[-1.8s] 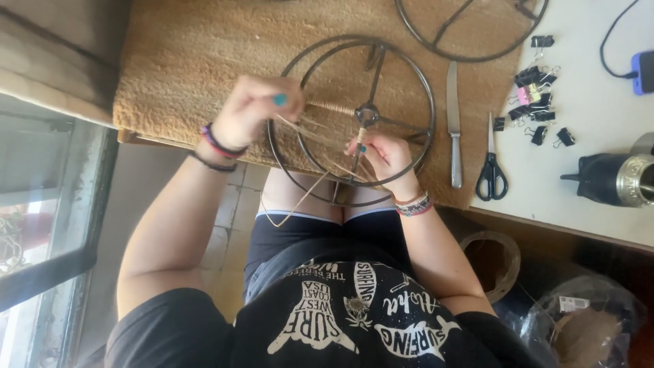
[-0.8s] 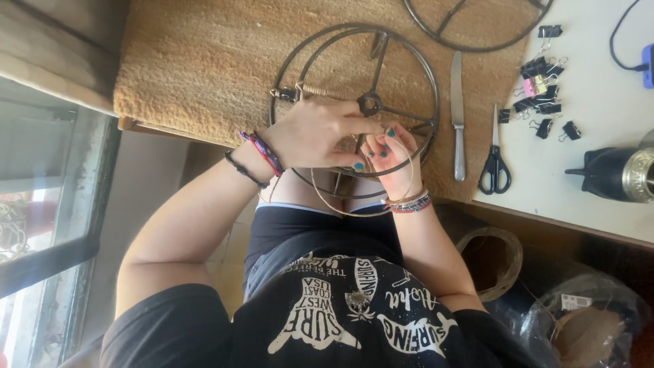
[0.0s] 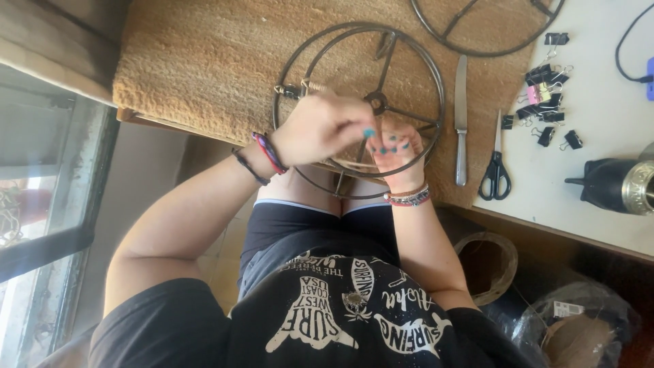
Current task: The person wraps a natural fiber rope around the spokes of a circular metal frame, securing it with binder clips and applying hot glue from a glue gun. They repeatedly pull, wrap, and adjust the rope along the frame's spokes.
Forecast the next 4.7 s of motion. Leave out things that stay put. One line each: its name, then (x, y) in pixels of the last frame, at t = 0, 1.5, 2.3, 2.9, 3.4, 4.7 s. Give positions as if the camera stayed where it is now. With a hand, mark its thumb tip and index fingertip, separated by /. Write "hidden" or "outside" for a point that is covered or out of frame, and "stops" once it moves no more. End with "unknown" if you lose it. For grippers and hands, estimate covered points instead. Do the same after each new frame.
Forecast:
tan natural fiber rope: (358, 162) (343, 150) (366, 168) (367, 164) (363, 168) (360, 161)
left hand: (377, 133)/(373, 139) (257, 137)/(268, 153) (362, 178)/(368, 171) (372, 180)/(370, 172) (381, 150)/(360, 153) (354, 146)/(353, 136)
right hand: (403, 141)/(393, 137) (368, 134)/(367, 150) (365, 130)/(371, 145) (412, 145)/(399, 151) (402, 154)/(388, 160) (385, 140)/(377, 150)

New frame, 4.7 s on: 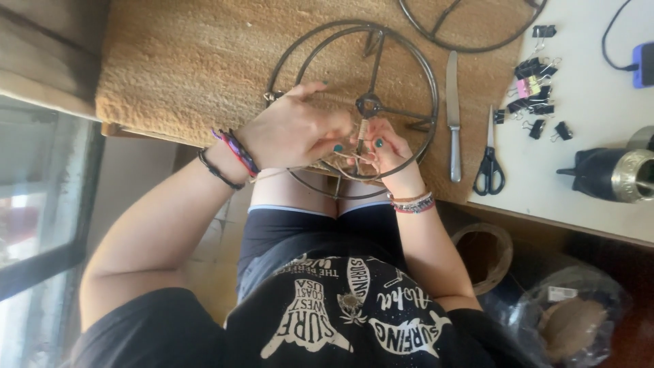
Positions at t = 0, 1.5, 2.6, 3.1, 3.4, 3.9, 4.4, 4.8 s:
tan natural fiber rope: (347, 158) (350, 167) (363, 174) (360, 167) (359, 168) (368, 173) (375, 158) (375, 155)
circular metal frame with spokes: (357, 108) (354, 106) (359, 107) (362, 115) (361, 113) (358, 108) (372, 101) (370, 104)
black binder clip: (499, 117) (499, 117) (499, 117) (499, 117) (499, 117) (499, 117) (499, 117) (461, 136)
left hand: (341, 144)/(339, 134) (347, 127)/(315, 142) (370, 163)/(331, 160) (358, 168)/(328, 160) (351, 158)/(351, 143) (373, 170)/(363, 154) (370, 132)/(338, 148) (362, 149)/(335, 156)
right hand: (372, 137)/(364, 147) (355, 156)/(343, 130) (393, 145)/(378, 154) (363, 154)/(346, 147) (371, 141)/(365, 142) (394, 151)/(382, 151) (410, 159)/(406, 156) (498, 121)/(509, 120)

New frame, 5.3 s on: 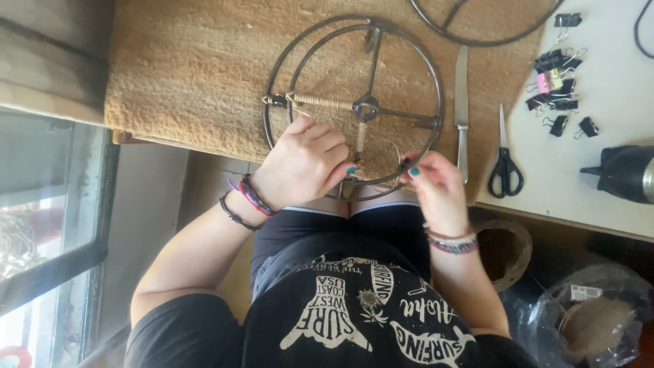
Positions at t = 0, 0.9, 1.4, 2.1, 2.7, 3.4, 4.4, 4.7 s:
tan natural fiber rope: (363, 158) (340, 174) (342, 175) (335, 187) (354, 160) (355, 154) (339, 159) (376, 197)
black binder clip: (407, 165) (361, 141) (358, 141) (355, 143) (353, 137) stops
left hand: (354, 163)/(336, 161) (346, 161)/(330, 160) (345, 161)/(331, 160) (350, 163)/(341, 154) (296, 130)/(298, 131) (310, 97)/(304, 102) (325, 237)/(349, 210) (287, 170)/(292, 178)
right hand: (411, 169)/(409, 167) (368, 144)/(361, 132) (363, 142)/(358, 132) (370, 138)/(362, 112) (440, 155)/(433, 150) (376, 160)/(369, 157) (341, 225)/(346, 223) (461, 212)/(477, 218)

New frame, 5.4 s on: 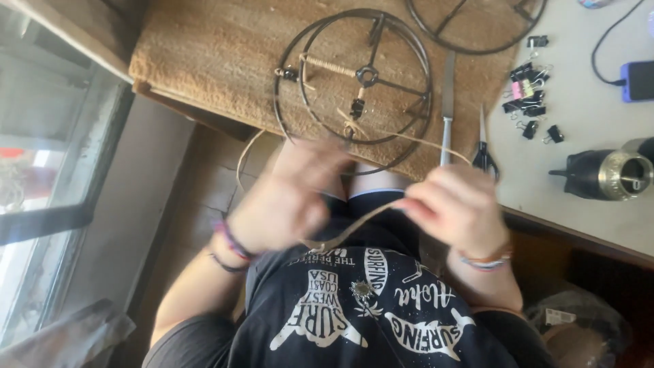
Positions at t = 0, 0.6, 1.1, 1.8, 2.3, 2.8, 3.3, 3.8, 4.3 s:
tan natural fiber rope: (383, 206) (401, 163) (357, 165) (355, 144) (359, 141) (368, 149) (384, 152) (400, 146) (384, 159)
left hand: (323, 198)/(351, 156) (333, 197)/(328, 187) (227, 144)/(217, 118) (335, 119)/(337, 128) (352, 111)/(358, 110) (384, 197)/(389, 165) (390, 216)/(398, 163) (383, 232)/(393, 178) (367, 205)/(382, 186)
right hand: (392, 205)/(410, 197) (398, 207)/(404, 209) (428, 180)/(416, 174) (417, 157)/(392, 149) (393, 147)/(366, 137) (380, 195)/(383, 189) (388, 193)/(406, 192) (375, 198)/(392, 195) (390, 188)/(390, 188)

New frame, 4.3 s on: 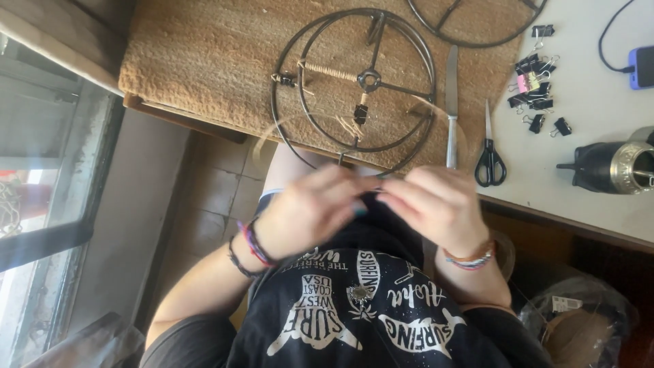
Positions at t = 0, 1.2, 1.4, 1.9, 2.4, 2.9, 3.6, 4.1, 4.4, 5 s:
tan natural fiber rope: (378, 158) (355, 144) (353, 141) (351, 139) (361, 135) (348, 138) (379, 163) (379, 178) (385, 157) (363, 155)
left hand: (361, 206)/(376, 187) (329, 119)/(327, 117) (331, 114)/(329, 113) (335, 121)/(336, 122) (367, 144)/(368, 139) (347, 157)/(350, 156) (305, 155)/(297, 156) (319, 192)/(317, 179) (373, 231)/(384, 180) (247, 142)/(240, 154)
right hand: (385, 188)/(384, 188) (372, 148)/(369, 137) (360, 141)/(361, 128) (365, 131)/(362, 128) (369, 140)/(372, 141) (388, 164)/(390, 135) (461, 177)/(472, 179) (417, 188)/(425, 190) (374, 195)/(382, 194) (434, 175)/(439, 173)

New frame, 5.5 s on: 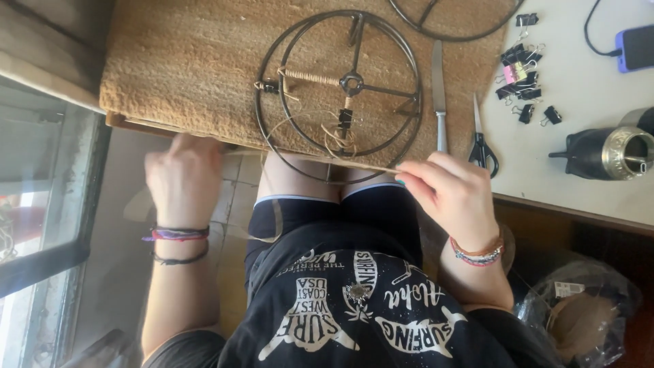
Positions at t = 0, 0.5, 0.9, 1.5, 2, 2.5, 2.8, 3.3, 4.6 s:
tan natural fiber rope: (342, 159) (336, 137) (341, 141) (342, 147) (363, 160) (341, 146) (353, 166) (344, 143) (316, 142)
left hand: (215, 157)/(216, 148) (299, 118)/(311, 99) (319, 113)/(322, 117) (364, 188)/(365, 167) (310, 187)/(335, 135) (359, 213)/(369, 172) (268, 157)/(261, 166) (253, 157)/(247, 174) (236, 163)/(229, 165)
right hand: (403, 174)/(400, 171) (390, 152)/(379, 143) (378, 143)/(358, 143) (357, 175)/(366, 173) (398, 173)/(411, 176) (361, 183)/(376, 182) (436, 167)/(441, 167) (425, 169)/(432, 166) (353, 187)/(351, 174)

